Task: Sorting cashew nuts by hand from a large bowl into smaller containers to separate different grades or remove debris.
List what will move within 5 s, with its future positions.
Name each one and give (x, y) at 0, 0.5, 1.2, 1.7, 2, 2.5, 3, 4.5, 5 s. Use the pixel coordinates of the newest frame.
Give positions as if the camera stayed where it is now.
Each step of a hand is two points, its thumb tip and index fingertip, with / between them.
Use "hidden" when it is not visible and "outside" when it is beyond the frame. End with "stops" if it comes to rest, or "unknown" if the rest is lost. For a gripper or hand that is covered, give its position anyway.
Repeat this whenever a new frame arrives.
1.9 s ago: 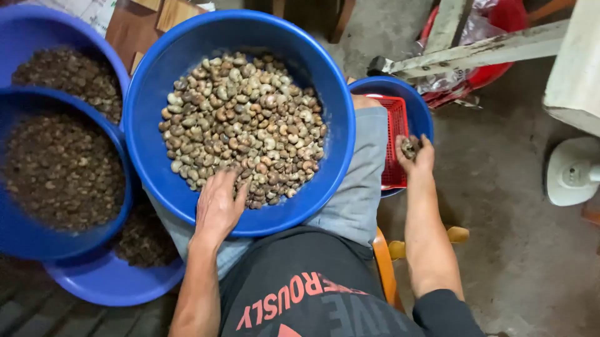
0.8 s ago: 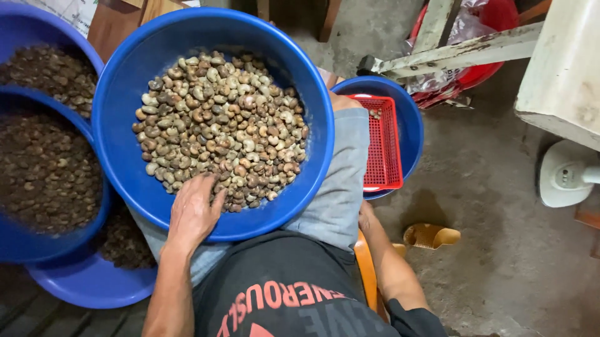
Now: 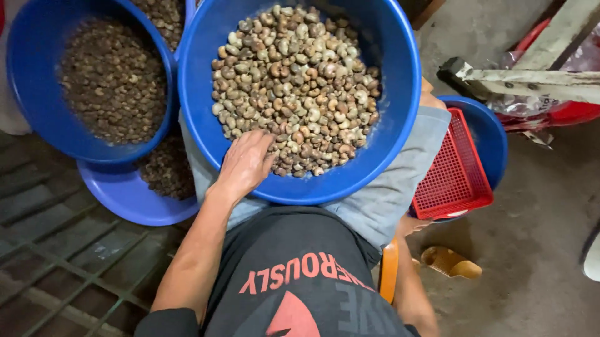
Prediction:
red plastic mesh basket: (450, 168) (445, 161) (447, 175) (446, 188) (450, 185) stops
left hand: (275, 158)/(273, 141) (261, 158)/(258, 140) (259, 157)/(261, 150) (273, 121)/(274, 117) (286, 123)/(286, 116) (291, 127)/(279, 123) (285, 122)/(283, 117) (276, 107)/(280, 112) (292, 117)/(286, 108)
right hand: (406, 210)/(434, 217) (417, 206)/(434, 200) (399, 219)/(407, 214) (449, 181)/(453, 177) (338, 125)/(339, 114) (303, 121)/(308, 117) (341, 97)/(335, 90) (368, 77)/(351, 100) (307, 122)/(315, 112)

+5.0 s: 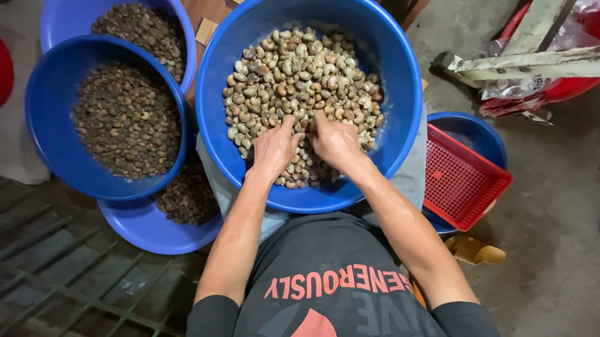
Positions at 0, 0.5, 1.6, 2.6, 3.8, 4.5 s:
handful of cashew nuts: hidden hidden hidden (333, 143) (435, 142) (435, 142)
left hand: (299, 136)/(293, 128) (295, 128)/(296, 125) (286, 126)/(278, 122) (313, 145)/(314, 132) (285, 163)/(280, 155) (281, 159)/(284, 146)
right hand: (315, 138)/(321, 127) (313, 125)/(317, 119) (305, 112)/(314, 109) (333, 110)/(313, 121) (325, 148)/(328, 134) (325, 153)/(319, 146)

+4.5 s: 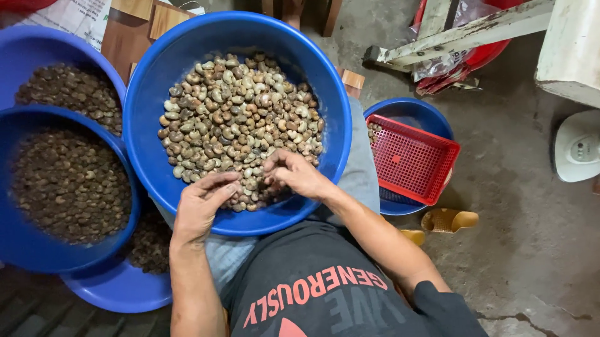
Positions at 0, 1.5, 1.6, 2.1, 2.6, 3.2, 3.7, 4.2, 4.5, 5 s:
left hand: (233, 189)/(233, 176) (255, 184)/(248, 181) (254, 185)/(246, 182) (228, 171)/(230, 191) (257, 185)/(248, 181) (244, 188)/(236, 179) (236, 188)/(226, 183) (230, 178)/(232, 178) (222, 166)/(227, 161) (267, 175)/(269, 166)
right hand: (272, 173)/(266, 167) (271, 188)/(265, 179) (269, 185)/(264, 180) (260, 191)/(263, 180) (267, 167)/(276, 172) (271, 187)/(266, 181) (271, 191)/(269, 186) (276, 186)/(274, 183) (255, 170)/(258, 176) (259, 138)/(259, 159)

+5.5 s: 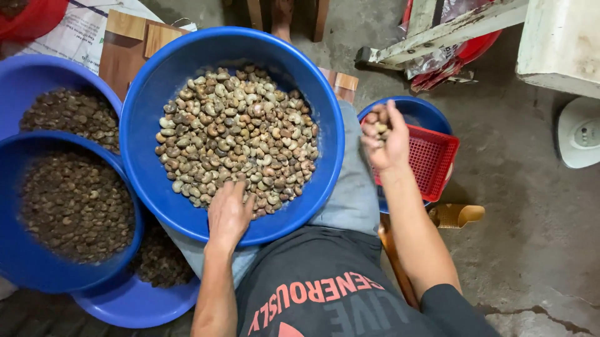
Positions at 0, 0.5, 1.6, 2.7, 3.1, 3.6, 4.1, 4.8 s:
handful of cashew nuts: (379, 124) (388, 151) (371, 136) hidden hidden hidden hidden hidden
left hand: (253, 198)/(245, 186) (252, 205)/(245, 191) (257, 192)/(253, 182) (259, 186)/(249, 180) (260, 188)/(252, 184) (226, 163)/(236, 167) (246, 170)/(235, 169) (228, 177)/(228, 181)
right hand: (394, 99)/(377, 108) (415, 128)/(427, 134) (267, 175)/(269, 168) (274, 182)/(274, 171) (270, 177)/(275, 165) (282, 132)/(292, 157) (264, 170)/(260, 159) (258, 166)/(262, 160)

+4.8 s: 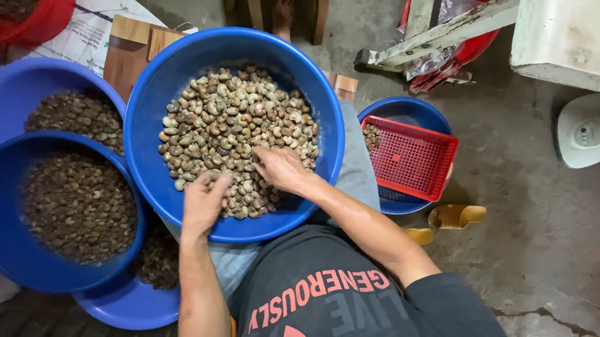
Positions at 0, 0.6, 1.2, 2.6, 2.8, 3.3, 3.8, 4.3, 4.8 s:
handful of cashew nuts: hidden hidden hidden (397, 134) (403, 150) hidden hidden hidden hidden
left hand: (228, 177)/(228, 180) (250, 188)/(239, 185) (253, 193)/(241, 187) (260, 193)/(250, 183) (257, 197)/(248, 189) (254, 190)/(249, 185) (272, 169)/(268, 157) (279, 168)/(277, 162) (286, 175)/(284, 167)
right hand: (258, 166)/(262, 160) (265, 175)/(264, 169) (272, 177)/(272, 173) (411, 114)/(400, 120) (417, 139)/(409, 144) (322, 123)/(314, 115) (287, 154)/(278, 146) (295, 136)/(290, 126) (287, 139)/(287, 142)

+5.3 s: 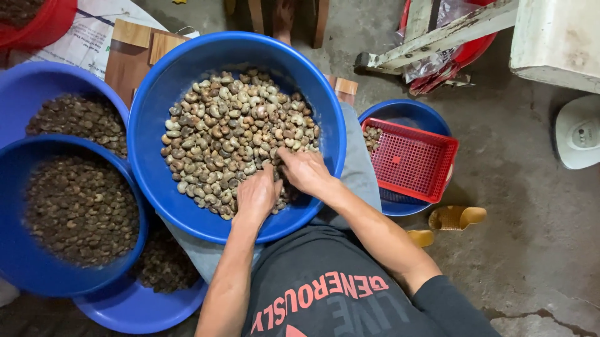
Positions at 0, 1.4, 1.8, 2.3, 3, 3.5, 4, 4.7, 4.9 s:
handful of cashew nuts: hidden hidden (274, 175) (309, 161) (393, 160) hidden hidden hidden hidden
left hand: (279, 183)/(270, 180) (249, 184)/(248, 177) (241, 182)/(241, 175) (241, 180)/(242, 172) (269, 158)/(270, 151) (243, 161)/(241, 145) (223, 160)/(226, 159) (226, 149)/(226, 150) (206, 137)/(212, 147)
right hand: (286, 168)/(286, 160) (280, 168)/(278, 161) (264, 168)/(266, 172) (298, 142)/(303, 151) (412, 152)/(415, 158) (299, 116)/(292, 105) (272, 126)/(274, 121) (266, 147)/(268, 139) (265, 150)/(267, 142)

